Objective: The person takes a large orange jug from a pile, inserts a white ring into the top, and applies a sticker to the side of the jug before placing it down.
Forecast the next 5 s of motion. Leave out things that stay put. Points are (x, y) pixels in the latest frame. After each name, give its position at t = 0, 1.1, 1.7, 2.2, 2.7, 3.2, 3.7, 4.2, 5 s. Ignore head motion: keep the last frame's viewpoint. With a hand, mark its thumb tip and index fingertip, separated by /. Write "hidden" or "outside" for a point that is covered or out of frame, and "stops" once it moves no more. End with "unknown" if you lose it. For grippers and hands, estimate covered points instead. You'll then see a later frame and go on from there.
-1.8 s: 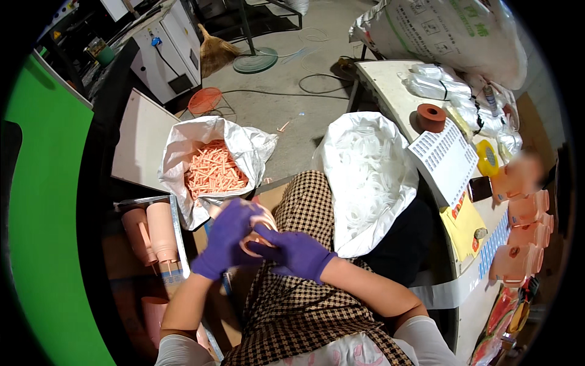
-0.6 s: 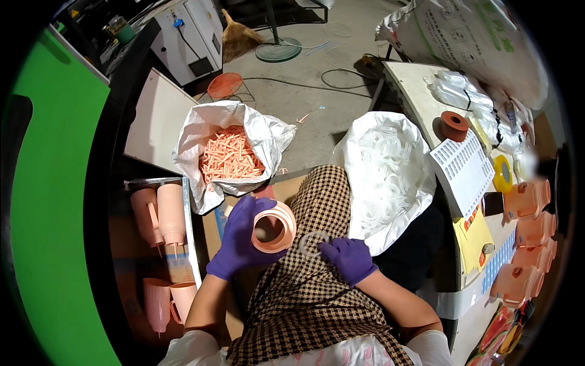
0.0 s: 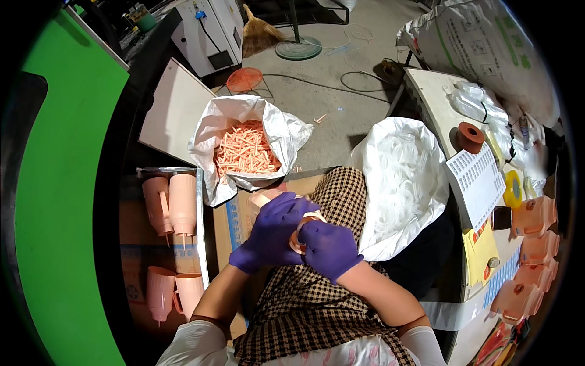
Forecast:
orange plastic jug: (291, 224) (331, 200) (370, 229) (382, 238) (390, 236) (363, 248) (380, 255) stops
yellow sticker backing sheet: (480, 255) (480, 255) (480, 255) (480, 255) (480, 255) (480, 255) (473, 244) (476, 245) (482, 263)
orange flower-shaped sticker: hidden (491, 271) (491, 271) (491, 271) (491, 271) (491, 271) (483, 265) (486, 259) (494, 318)
small blue sticker: hidden hidden hidden (412, 215) (433, 213) hidden hidden hidden hidden
left hand: (314, 249)/(315, 208) (330, 267)/(349, 265) (354, 268)/(368, 287) (359, 281)/(378, 301) (336, 287)/(367, 279) (387, 203)/(397, 200) (424, 236)/(449, 236) (469, 246)/(487, 236) (479, 244)/(494, 242)
right hand: (300, 246)/(302, 237) (451, 282)/(461, 275) (479, 293)/(482, 294) (418, 214)/(419, 214) (442, 210)/(447, 193) (465, 282)/(471, 274) (473, 268)/(480, 265) (478, 257)/(480, 258) (479, 308)/(496, 298)

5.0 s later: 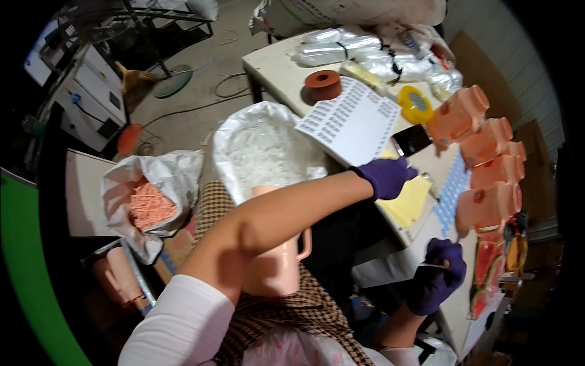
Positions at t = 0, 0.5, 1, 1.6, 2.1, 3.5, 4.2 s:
orange plastic jug: (272, 249) (272, 249) (269, 250) (264, 254) (341, 107) (259, 255) (249, 259)
small knife with wrapped handle: (426, 184) (426, 184) (426, 184) (438, 189) (394, 133) (276, 252) (340, 220)
yellow sticker backing sheet: (405, 197) (395, 190) stops
orange flower-shaped sticker: (433, 266) (270, 250) (274, 266) (285, 277) hidden hidden hidden
left hand: (391, 180)/(410, 167) (225, 201)/(232, 159) (257, 203)/(260, 194) (253, 217)/(261, 198) (367, 90)/(334, 80) (265, 186)/(258, 188) (250, 193)/(244, 196)
right hand: (417, 253)/(434, 233) (284, 243)/(295, 207) (331, 236)/(342, 209) (442, 177)/(437, 186) (391, 131)/(392, 123) (278, 259)/(259, 247) (340, 233)/(332, 210)

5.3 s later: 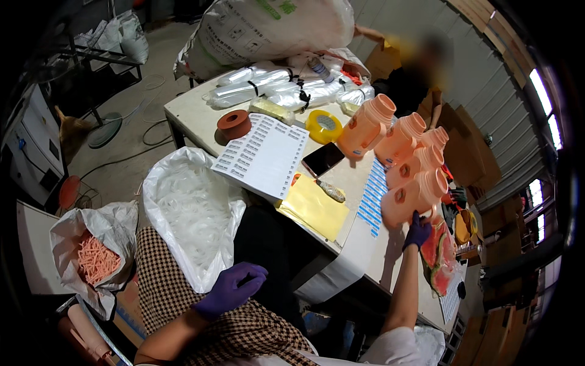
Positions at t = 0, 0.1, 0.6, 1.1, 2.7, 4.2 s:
orange plastic jug: (413, 199) (406, 187) stops
left hand: (255, 281)/(258, 275) (248, 287)/(252, 280) (219, 284)/(223, 279) (202, 284)/(204, 279) (116, 292)/(116, 289) (145, 310)/(130, 304)
right hand: (407, 211)/(414, 214) (403, 206)/(421, 209) (324, 223)/(329, 216) (316, 262)/(323, 256) (179, 329)/(159, 295) (157, 328)/(154, 321)

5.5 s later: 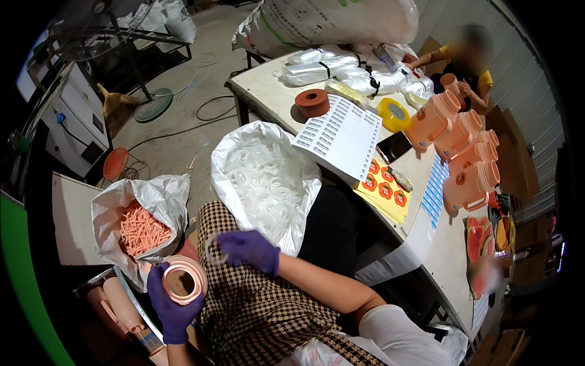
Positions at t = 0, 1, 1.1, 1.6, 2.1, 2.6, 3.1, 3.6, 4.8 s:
orange plastic jug: (181, 279) (175, 272) (178, 269) (209, 232) (269, 239) (276, 239) (272, 240) (265, 265) (266, 262)
translucent white ring: (217, 249) (200, 272) (200, 274) hidden hidden hidden hidden hidden hidden
orange flower-shaped sticker: (399, 198) (399, 198) (399, 198) (399, 198) (399, 198) (399, 198) (399, 198) hidden (373, 218)
small blue sticker: hidden hidden hidden hidden hidden (282, 205) (284, 192) hidden hidden
left hand: (199, 292)/(158, 268) (213, 281)/(190, 257) (218, 285)/(195, 259) (248, 311)/(244, 292) (262, 279)/(285, 285) (271, 283)/(298, 293) (259, 304)/(274, 300) (244, 217)/(257, 206) (249, 220)/(252, 205)
right hand: (228, 251)/(218, 231) (195, 284)/(194, 277) (201, 287)/(199, 284) (347, 257)/(346, 242) (430, 227)/(434, 226) (286, 203)/(290, 201) (289, 193)/(291, 171) (368, 193)/(373, 183) (373, 206)/(368, 194)

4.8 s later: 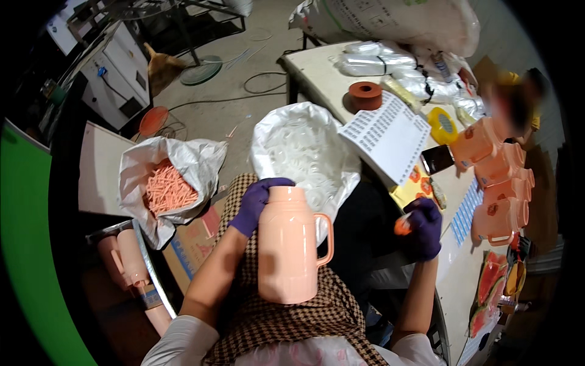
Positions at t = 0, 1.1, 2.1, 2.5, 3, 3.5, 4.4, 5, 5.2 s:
orange plastic jug: (288, 245) (292, 247) (286, 250) (299, 245) (381, 116) (385, 121) (289, 253) (291, 254) (273, 254)
small knife with wrapped handle: (438, 194) (438, 194) (438, 194) (435, 191) (422, 145) (440, 132) (306, 254) (310, 253) (401, 229)
orange flower-shaped sticker: (403, 225) (304, 259) (302, 267) (317, 272) hidden hidden hidden hidden (304, 267)
small black-lettered label: hidden hidden hidden hidden hidden hidden (289, 246) (296, 244) (256, 249)
left hand: (280, 200)/(287, 185) (273, 195)/(287, 185) (265, 199)/(278, 189) (266, 223)/(267, 200) (416, 100)/(398, 83) (418, 104)/(399, 85) (294, 185)/(276, 196) (300, 187)/(283, 196) (265, 181)/(278, 183)
right hand: (406, 214)/(404, 200) (319, 242)/(326, 229) (317, 265)/(322, 254) (431, 193)/(436, 184) (417, 144)/(418, 136) (436, 127)/(434, 120) (311, 261)/(300, 247) (322, 264)/(304, 243) (407, 241)/(398, 218)

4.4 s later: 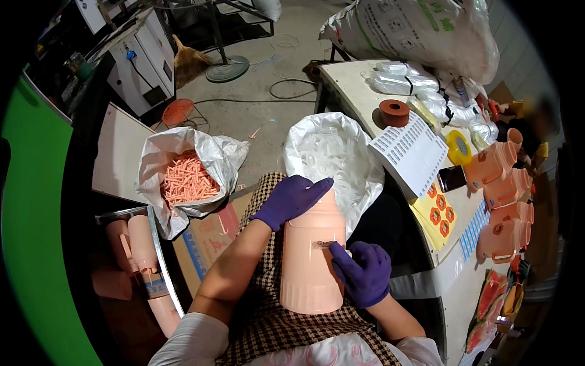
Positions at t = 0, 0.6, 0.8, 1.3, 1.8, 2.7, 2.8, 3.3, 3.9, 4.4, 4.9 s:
orange plastic jug: (313, 253) (321, 253) (317, 249) (359, 255) (432, 290) hidden hidden hidden hidden (530, 260) (530, 260)
small knife with wrapped handle: (342, 251) (343, 252) (419, 239) (460, 263) stops
orange flower-shaped sticker: hidden hidden (332, 266) (349, 291) (367, 318) hidden hidden hidden hidden hidden hidden
small black-lettered label: (322, 244) (327, 244) (288, 246) hidden hidden hidden hidden hidden hidden hidden hidden
left hand: (330, 188)/(309, 197) (335, 191)/(316, 198) (306, 181)/(314, 185) (362, 197)/(343, 201) (397, 242)/(392, 237) (221, 228)/(226, 225) (214, 234)/(219, 233) (176, 339)/(172, 338) (149, 271)/(141, 261) (227, 264)/(221, 243) (245, 242)/(211, 206)
right hand: (339, 261)/(334, 245) (347, 265)/(337, 243) (422, 252)/(418, 229) (331, 279)/(338, 249) (378, 291)/(383, 258) (472, 239)/(481, 245) (451, 254)/(465, 254) (347, 254)/(343, 243) (315, 264)/(309, 254) (216, 248)/(215, 237) (232, 248)/(235, 230)

